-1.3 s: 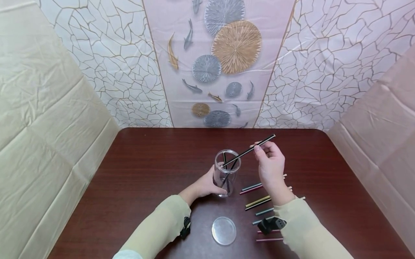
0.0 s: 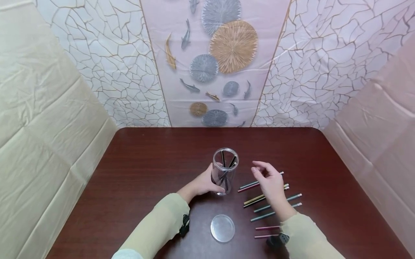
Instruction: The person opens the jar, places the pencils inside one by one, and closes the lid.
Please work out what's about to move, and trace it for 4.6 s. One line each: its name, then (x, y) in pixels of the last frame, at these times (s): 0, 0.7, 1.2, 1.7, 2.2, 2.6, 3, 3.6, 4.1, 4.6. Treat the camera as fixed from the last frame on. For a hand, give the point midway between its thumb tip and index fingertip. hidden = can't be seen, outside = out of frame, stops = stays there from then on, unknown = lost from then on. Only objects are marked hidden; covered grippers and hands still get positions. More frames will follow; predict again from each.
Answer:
teal pencil: (257, 182) (257, 182) (257, 182) (261, 180) (261, 180) (261, 182) (264, 177) (268, 168) (271, 163) (275, 151)
right hand: (256, 165) (258, 175) (256, 180) (257, 183) (257, 185) (257, 186) (258, 178) (271, 160) (276, 153) (287, 137)

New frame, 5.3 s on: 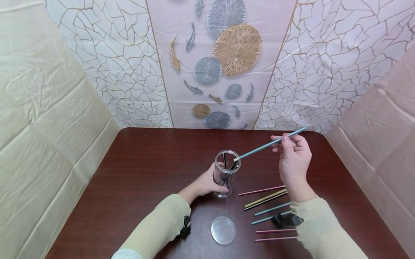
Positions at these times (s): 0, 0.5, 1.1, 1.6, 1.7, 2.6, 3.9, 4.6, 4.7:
teal pencil: (270, 144) (255, 152) (244, 160) (238, 164) (240, 164) (228, 173) stops
right hand: (287, 135) (269, 144) (258, 155) (249, 163) (249, 164) (257, 177) (253, 189) stops

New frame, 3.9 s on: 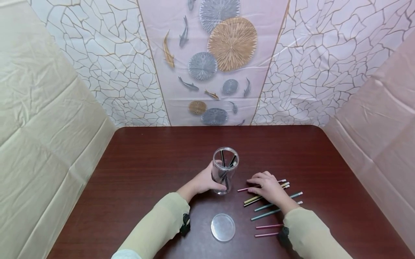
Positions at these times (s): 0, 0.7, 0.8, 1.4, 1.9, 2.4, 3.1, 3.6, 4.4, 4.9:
pink pencil: (261, 186) (261, 187) (261, 185) (262, 173) (267, 167) (266, 163) (272, 150) (272, 144) (257, 146) (248, 149)
right hand: (251, 185) (252, 188) (252, 187) (259, 169) (266, 159) (271, 151) (287, 136) (289, 133) (274, 135) (262, 138)

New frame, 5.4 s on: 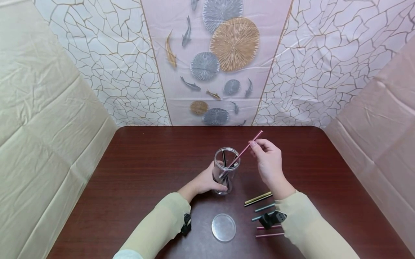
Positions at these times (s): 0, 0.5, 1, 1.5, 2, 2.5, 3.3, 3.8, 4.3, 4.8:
pink pencil: (241, 154) (237, 156) (230, 161) stops
right hand: (253, 142) (247, 145) (248, 147) (240, 149) (240, 149) (242, 148) (266, 166) (261, 191) (262, 199) (263, 192)

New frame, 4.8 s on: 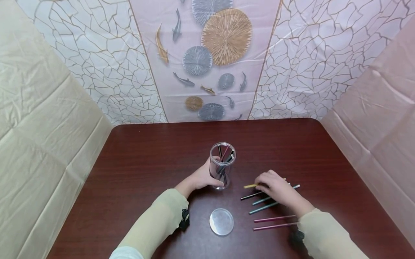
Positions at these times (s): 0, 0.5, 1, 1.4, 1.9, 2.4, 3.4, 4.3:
yellow pencil: (265, 183) (266, 168) (269, 155) (267, 145) (266, 134) (247, 132) (224, 160) (225, 172)
right hand: (259, 187) (267, 161) (271, 145) (273, 133) (274, 122) (256, 122) (230, 148) (244, 164)

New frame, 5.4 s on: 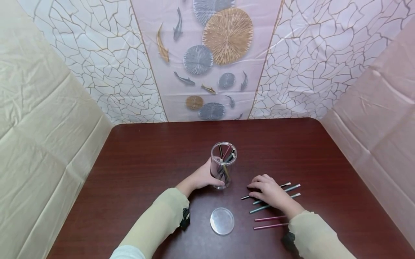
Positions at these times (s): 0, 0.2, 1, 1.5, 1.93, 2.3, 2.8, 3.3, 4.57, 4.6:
black striped pencil: (265, 191) (265, 192) (265, 185) (267, 166) (270, 154) (273, 146) (266, 136) (256, 134) (223, 157) (223, 157)
right hand: (252, 190) (252, 191) (253, 186) (269, 154) (281, 138) (291, 128) (291, 120) (280, 122) (236, 152) (236, 152)

